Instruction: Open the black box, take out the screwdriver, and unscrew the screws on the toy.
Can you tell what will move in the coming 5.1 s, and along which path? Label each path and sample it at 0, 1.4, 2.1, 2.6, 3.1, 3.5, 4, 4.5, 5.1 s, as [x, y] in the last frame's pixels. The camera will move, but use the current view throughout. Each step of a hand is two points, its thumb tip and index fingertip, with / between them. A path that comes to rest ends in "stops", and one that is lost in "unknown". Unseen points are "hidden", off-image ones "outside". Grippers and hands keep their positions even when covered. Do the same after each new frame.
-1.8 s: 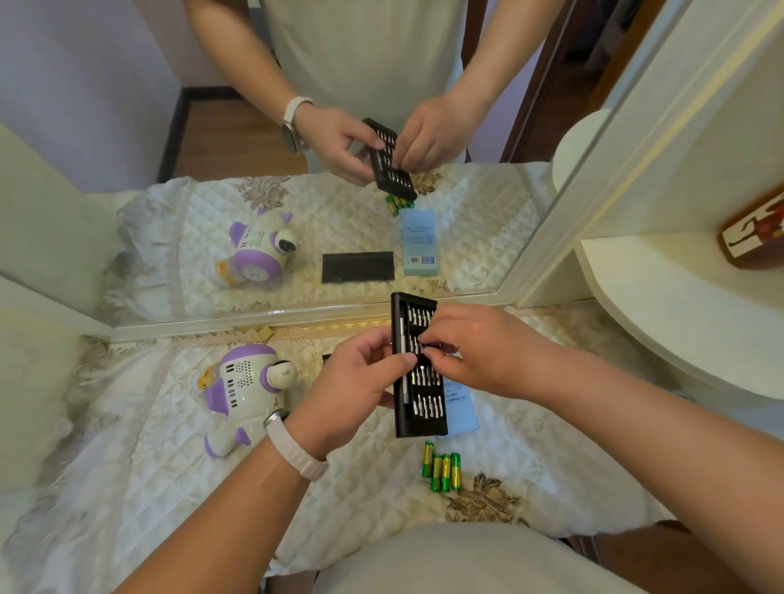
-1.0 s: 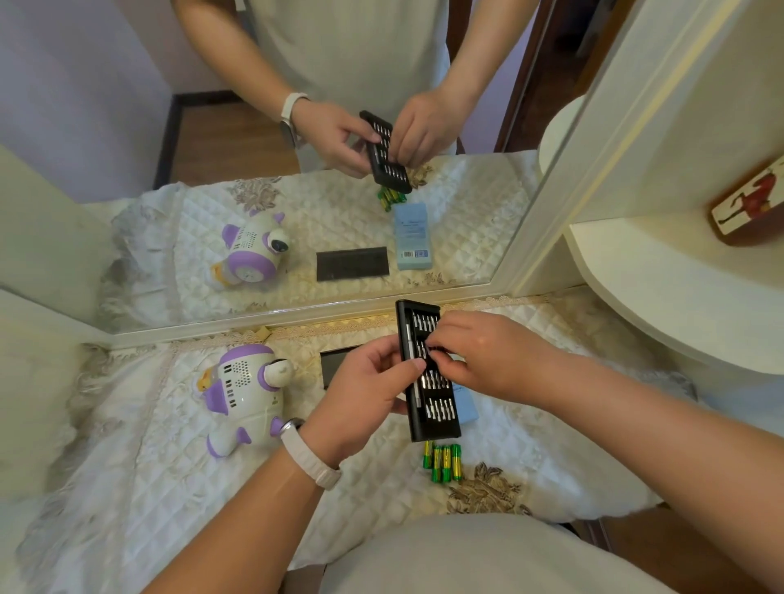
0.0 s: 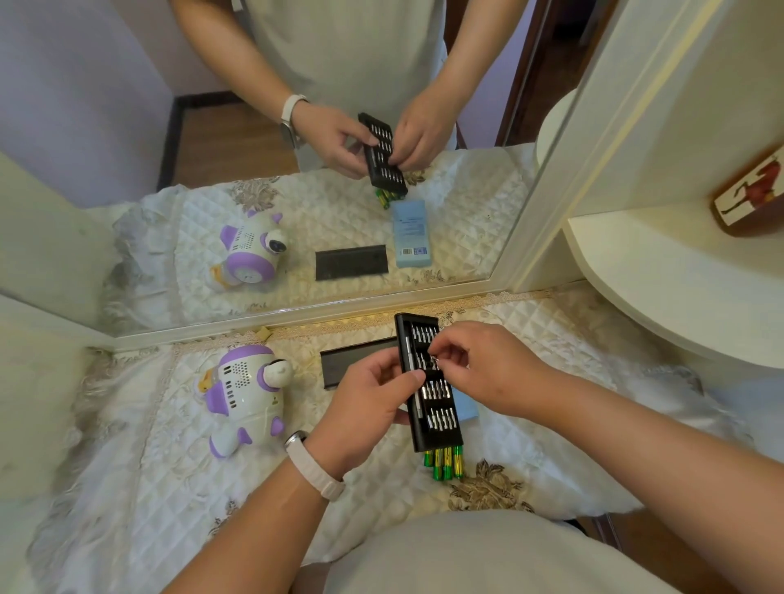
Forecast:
black screwdriver bit tray: [428, 382] [490, 366] [473, 357] [433, 392] [371, 436] [359, 425] stops
silver screwdriver handle: [413, 374] [470, 377] [469, 379] [415, 411] [295, 450] [255, 458] [256, 449] [255, 448] [254, 416]
small metal screwdriver bit: hidden hidden hidden hidden hidden hidden hidden [290, 415] [278, 398]
left hand: [419, 374]/[430, 355] [470, 364]/[454, 335] [468, 347]/[446, 339] [400, 386]/[405, 387] [284, 424]/[292, 422] [250, 431]/[260, 429] [257, 420]/[261, 422] [264, 420]/[267, 419] [278, 405]/[284, 395]
right hand: [440, 359]/[426, 352] [488, 366]/[479, 360] [477, 356]/[466, 355] [435, 390]/[429, 395] [370, 431]/[371, 445] [364, 420]/[379, 435] [369, 432]/[353, 421] [301, 408]/[298, 406] [286, 393]/[272, 400]

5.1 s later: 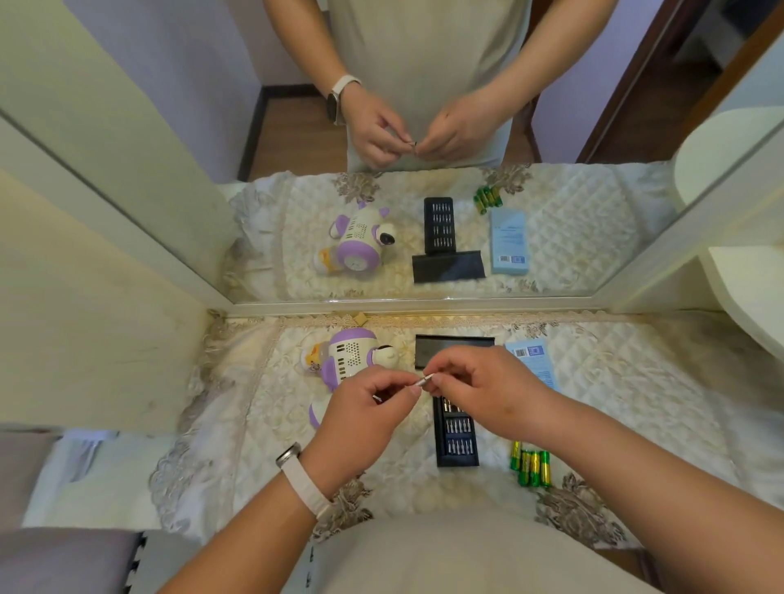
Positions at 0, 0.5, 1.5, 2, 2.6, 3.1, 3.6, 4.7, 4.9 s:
silver screwdriver handle: [394, 393] [398, 390] [409, 380] [445, 388] [502, 365] [626, 356] [674, 380] [774, 277] outside
small metal screwdriver bit: [424, 381] [426, 380] [375, 368] [412, 372] [444, 351] [518, 328] [555, 355] [633, 290] [647, 289]
white and purple bubble toy: [352, 363] [352, 363] [352, 363] [356, 368] [361, 311] [400, 276] [435, 295] [478, 240] [480, 240]
small white battery cover: hidden hidden hidden hidden [401, 351] [474, 352] [515, 380] [580, 339] [583, 334]
left hand: [415, 387]/[425, 379] [420, 384]/[430, 376] [348, 387]/[315, 370] [367, 377]/[335, 363] [369, 335]/[339, 308] [434, 327]/[368, 275] [482, 356]/[395, 284] [561, 298]/[430, 210] [568, 295]/[438, 212]
right hand: [429, 377]/[420, 382] [427, 378]/[417, 378] [405, 377]/[401, 388] [435, 382]/[434, 395] [482, 364]/[476, 372] [600, 356]/[575, 346] [649, 382]/[612, 367] [735, 241]/[715, 247] [732, 278]/[738, 271]

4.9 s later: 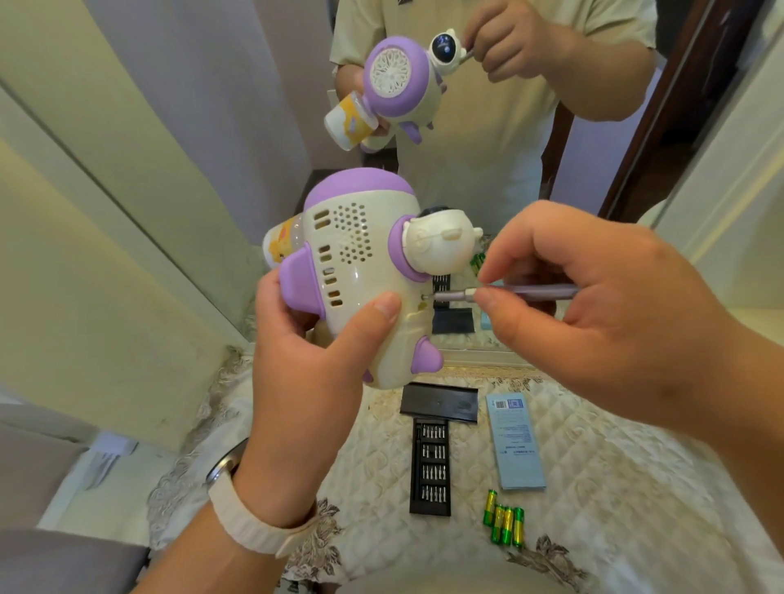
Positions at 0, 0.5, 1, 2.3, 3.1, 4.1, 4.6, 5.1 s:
silver screwdriver handle: [514, 293] [517, 281] [511, 278] [520, 292] [525, 304] [543, 289] [546, 275] [537, 268]
small metal screwdriver bit: [431, 298] [434, 286] [431, 283] [439, 298] [445, 310] [467, 293] [478, 277] [474, 272]
white and purple bubble toy: [368, 273] [373, 263] [373, 259] [380, 274] [387, 286] [409, 270] [423, 256] [421, 255]
small white battery cover: [421, 336] [426, 324] [422, 320] [427, 334] [434, 346] [451, 329] [461, 312] [459, 308]
left hand: [387, 301]/[335, 254] [392, 289]/[339, 249] [390, 283]/[340, 244] [399, 300]/[348, 256] [405, 309]/[354, 265] [428, 289]/[380, 254] [440, 275]/[392, 240] [437, 272]/[393, 240]
right hand: [479, 292]/[485, 288] [478, 282]/[496, 281] [475, 269]/[485, 274] [482, 299]/[477, 278] [486, 303]/[486, 299] [508, 292]/[507, 278] [520, 261]/[514, 264] [511, 249]/[507, 256]

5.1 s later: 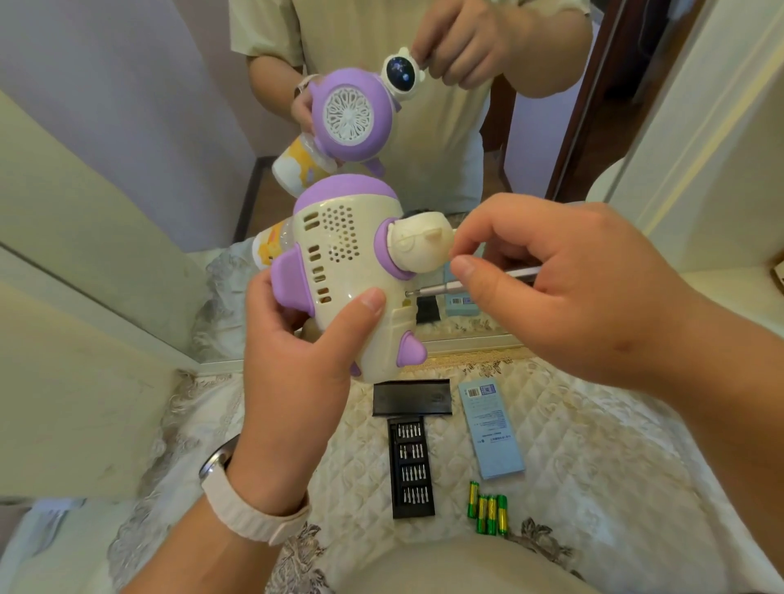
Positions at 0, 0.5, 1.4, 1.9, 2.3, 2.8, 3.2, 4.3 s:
silver screwdriver handle: [485, 280] [470, 271] [461, 294] [449, 317] [446, 324] [466, 396] [456, 447] [447, 456]
small metal screwdriver bit: [414, 293] [404, 286] [391, 307] [380, 330] [382, 332] [440, 361] [442, 411] [439, 427]
white and purple bubble toy: [353, 274] [347, 269] [333, 291] [322, 319] [320, 322] [324, 336] [317, 358] [348, 360]
small white battery cover: [405, 329] [398, 321] [386, 342] [376, 364] [371, 364] [360, 370] [352, 387] [387, 399]
left hand: [372, 295]/[321, 256] [366, 287]/[317, 251] [352, 308]/[300, 273] [337, 338]/[283, 299] [334, 338]/[287, 306] [328, 347]/[300, 329] [317, 366]/[299, 352] [358, 376]/[325, 351]
right hand: [454, 262]/[451, 269] [443, 258]/[443, 265] [434, 290]/[427, 282] [425, 330]/[417, 314] [427, 336]/[427, 335] [465, 396]/[445, 393] [446, 439]/[455, 449] [413, 389]/[408, 386]

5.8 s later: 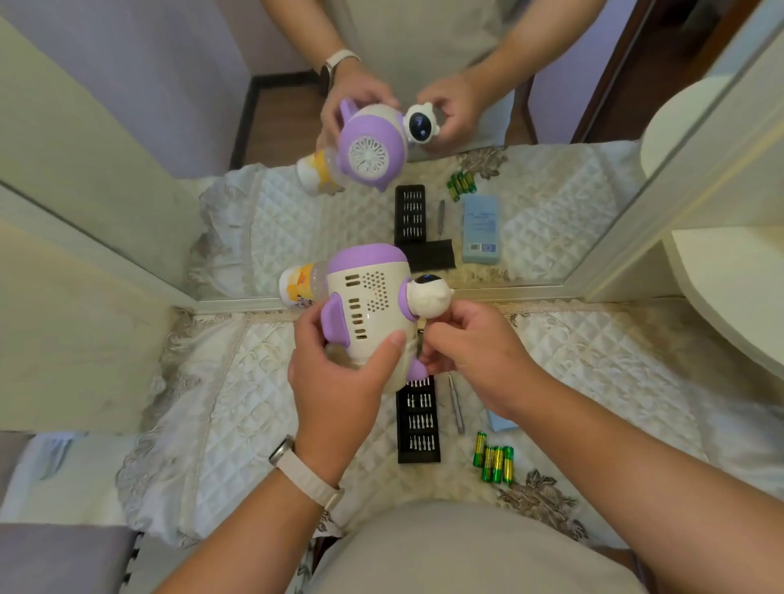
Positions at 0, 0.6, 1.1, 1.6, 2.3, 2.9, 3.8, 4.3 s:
white and purple bubble toy: [371, 314] [323, 315] [358, 283] [444, 263] [473, 252] [446, 273] [418, 296] [401, 291]
small white battery cover: [414, 355] [358, 346] [396, 330] [479, 348] [498, 359] [470, 365] [443, 364] [430, 356]
left hand: [400, 333]/[341, 297] [330, 323]/[300, 316] [362, 302]/[335, 276] [444, 320]/[401, 241] [470, 329]/[426, 219] [457, 337]/[417, 249] [433, 338]/[389, 275] [414, 327]/[376, 270]
right hand: [427, 338]/[420, 338] [428, 348]/[431, 348] [447, 301]/[443, 270] [473, 316]/[441, 220] [506, 321]/[559, 154] [466, 337]/[490, 199] [441, 299]/[433, 236] [424, 330]/[408, 234]

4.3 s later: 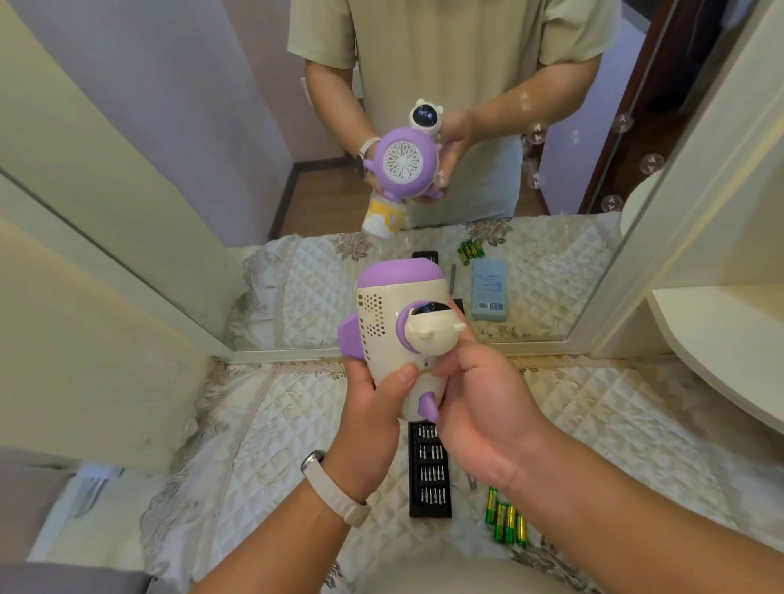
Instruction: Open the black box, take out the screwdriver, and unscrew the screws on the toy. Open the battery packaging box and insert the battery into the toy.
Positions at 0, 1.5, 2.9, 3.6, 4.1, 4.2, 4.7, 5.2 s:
white and purple bubble toy: [404, 336] [401, 359] [273, 359] [276, 373] [281, 370] [278, 371] [274, 368] [341, 365]
small white battery cover: [428, 391] [427, 412] [279, 431] [356, 419] [348, 416] [348, 416] hidden hidden
left hand: [414, 365]/[385, 319] [418, 390]/[381, 346] [284, 375]/[269, 350] [262, 377]/[276, 364] [269, 377]/[280, 362] [267, 380]/[277, 363] [274, 409]/[264, 355] [348, 443]/[325, 341]
right hand: [421, 367]/[410, 290] [415, 370]/[390, 337] [281, 421]/[271, 396] [358, 427]/[365, 417] [346, 420]/[357, 407] [338, 407]/[345, 399] [309, 383]/[295, 376] [370, 374]/[350, 364]

